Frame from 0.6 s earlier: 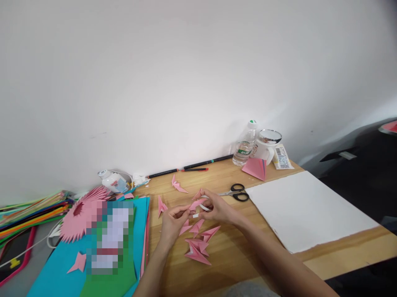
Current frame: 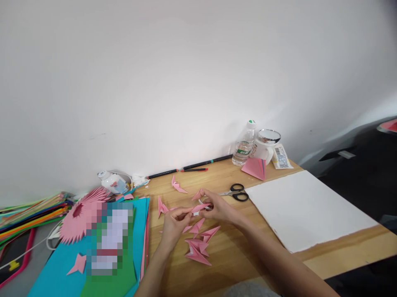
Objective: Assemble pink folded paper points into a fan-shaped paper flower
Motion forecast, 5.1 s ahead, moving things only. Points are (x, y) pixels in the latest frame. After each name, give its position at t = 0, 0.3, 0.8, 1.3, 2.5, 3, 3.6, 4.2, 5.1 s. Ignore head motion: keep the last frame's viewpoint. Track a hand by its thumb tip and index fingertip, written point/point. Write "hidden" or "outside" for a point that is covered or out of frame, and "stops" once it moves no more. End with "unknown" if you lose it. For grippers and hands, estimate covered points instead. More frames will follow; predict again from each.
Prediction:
pink folded paper point: (197, 208) (198, 208) (198, 208) (197, 208) (194, 205) (195, 208) (189, 213) stops
right hand: (203, 213)/(196, 202) (202, 215)/(198, 207) (196, 216)/(197, 213) (199, 213)/(197, 208) (197, 209)/(195, 209) (196, 211)/(200, 214) (199, 211)/(199, 215) (199, 209)/(198, 212) (198, 210)/(197, 212)

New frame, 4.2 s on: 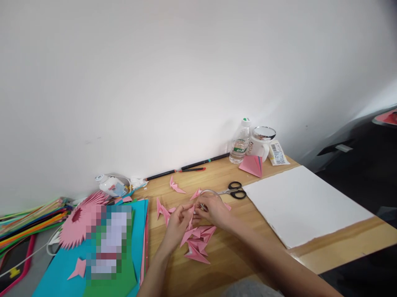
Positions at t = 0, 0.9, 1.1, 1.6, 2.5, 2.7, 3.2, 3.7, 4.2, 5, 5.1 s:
white tape roll: (208, 200) (206, 202) (203, 201) (200, 202) (209, 188) (209, 189) (207, 187) (213, 182) (205, 190) (206, 195) (206, 195)
pink folded paper point: (190, 212) (189, 212) (187, 211) (187, 208) (183, 208) (183, 208) (183, 208) hidden hidden hidden hidden
pink folded paper point: (177, 188) (177, 188) (177, 188) (177, 188) (177, 189) (177, 189) (174, 184) (189, 198) (202, 206) (197, 204) (197, 204)
left hand: (196, 212)/(197, 207) (195, 211)/(194, 213) (194, 210)/(193, 212) (191, 209)/(192, 208) (178, 192)/(181, 193) (174, 188)/(180, 186) (175, 187)/(177, 186) (193, 201)/(193, 198) (203, 205)/(201, 204) stops
right hand: (198, 208)/(197, 212) (196, 210)/(196, 212) (195, 209)/(195, 212) (196, 203)/(197, 209) (212, 192)/(205, 186) (211, 192)/(206, 186) (210, 191)/(210, 190) (216, 183)/(216, 187) (208, 196)/(207, 199) (202, 203)/(204, 208) (202, 203)/(204, 208)

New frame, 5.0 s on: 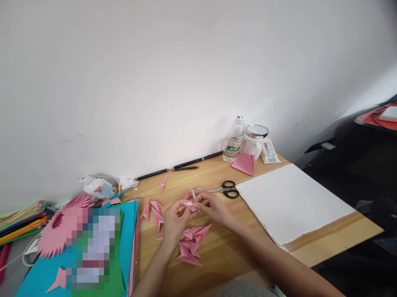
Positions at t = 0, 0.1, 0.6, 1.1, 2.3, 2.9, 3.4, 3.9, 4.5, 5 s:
right hand: (195, 204)/(196, 209) (194, 204)/(197, 209) (193, 206)/(198, 210) (194, 205)/(198, 209) (195, 204)/(192, 205) (195, 205)/(190, 203) (197, 202)/(195, 204) (195, 203)/(195, 205) (195, 205)/(196, 207) (193, 208)/(195, 209)

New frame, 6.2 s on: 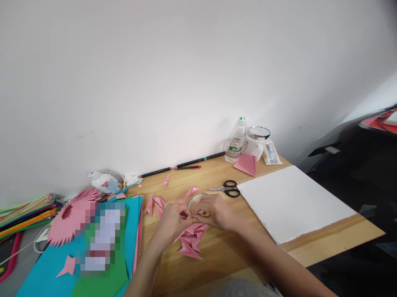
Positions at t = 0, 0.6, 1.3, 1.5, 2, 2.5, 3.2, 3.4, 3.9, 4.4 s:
white tape roll: (198, 204) (216, 174) (222, 176) (223, 174) (226, 172) (224, 172) (200, 187) (195, 195) stops
pink folded paper point: (192, 216) (182, 212) (173, 191) stops
pink folded paper point: hidden (223, 210) (223, 210) (223, 210) (239, 218) (225, 205) (180, 197) (185, 199) (185, 202) (187, 206)
left hand: (191, 220)/(193, 225) (185, 216)/(185, 222) (175, 190)/(173, 184) (196, 197)/(201, 196) (246, 232)/(230, 214) (221, 211)/(221, 206) (182, 197)/(185, 198) (188, 201)/(189, 202) (187, 202)/(186, 206) (190, 203)/(188, 203)
right hand: (193, 216)/(196, 217) (214, 182)/(214, 183) (219, 177)/(217, 174) (222, 174)/(219, 171) (225, 173)/(222, 168) (223, 175)/(220, 170) (196, 195)/(194, 197) (189, 199)/(193, 193) (192, 198)/(193, 200) (191, 203)/(192, 208)

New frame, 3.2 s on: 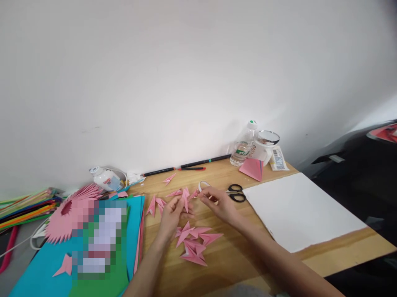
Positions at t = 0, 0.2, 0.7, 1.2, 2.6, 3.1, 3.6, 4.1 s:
white tape roll: (205, 189) (201, 197) (202, 195) (202, 197) (205, 198) (204, 195) (204, 196) (201, 198)
pink folded paper point: (185, 199) (191, 201) (191, 204) (192, 209) (192, 208) (191, 208) (193, 209) (193, 216)
left hand: (187, 199)/(190, 200) (193, 203)/(193, 204) (191, 204)/(190, 208) (195, 205)/(192, 205) (197, 207)/(194, 207) (195, 207)/(192, 209) stops
right hand: (201, 197)/(199, 199) (195, 202)/(198, 195) (198, 200)/(198, 202) (195, 205)/(197, 211) (196, 205)/(198, 210) (196, 205)/(197, 210) (195, 204)/(193, 208) (194, 207)/(192, 209)

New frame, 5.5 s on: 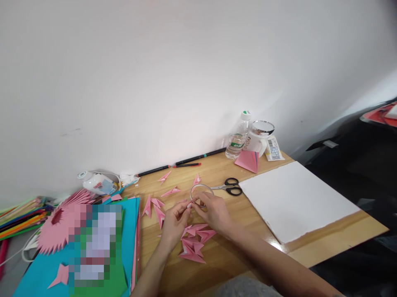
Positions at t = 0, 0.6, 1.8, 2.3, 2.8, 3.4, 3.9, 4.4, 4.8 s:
white tape roll: (202, 195) (201, 196) (199, 198) (203, 193) (198, 192) (196, 193) (188, 195) (186, 204) (189, 201)
pink folded paper point: (190, 206) (188, 205) (184, 206) (167, 199) stops
pink folded paper point: (181, 234) (181, 234) (181, 234) (181, 234) (181, 234) (183, 235) (179, 214) (181, 221) (183, 212)
left hand: (194, 208)/(196, 202) (189, 205)/(192, 204) (184, 210)/(189, 212) (170, 200)/(173, 199) unknown
right hand: (194, 204)/(193, 203) (192, 205)/(189, 205) (192, 206)/(191, 204) (198, 198)/(195, 199) (199, 198)/(194, 195) (196, 200)/(195, 203) (192, 208)/(183, 202) (189, 213)/(185, 213) (193, 203)/(188, 202)

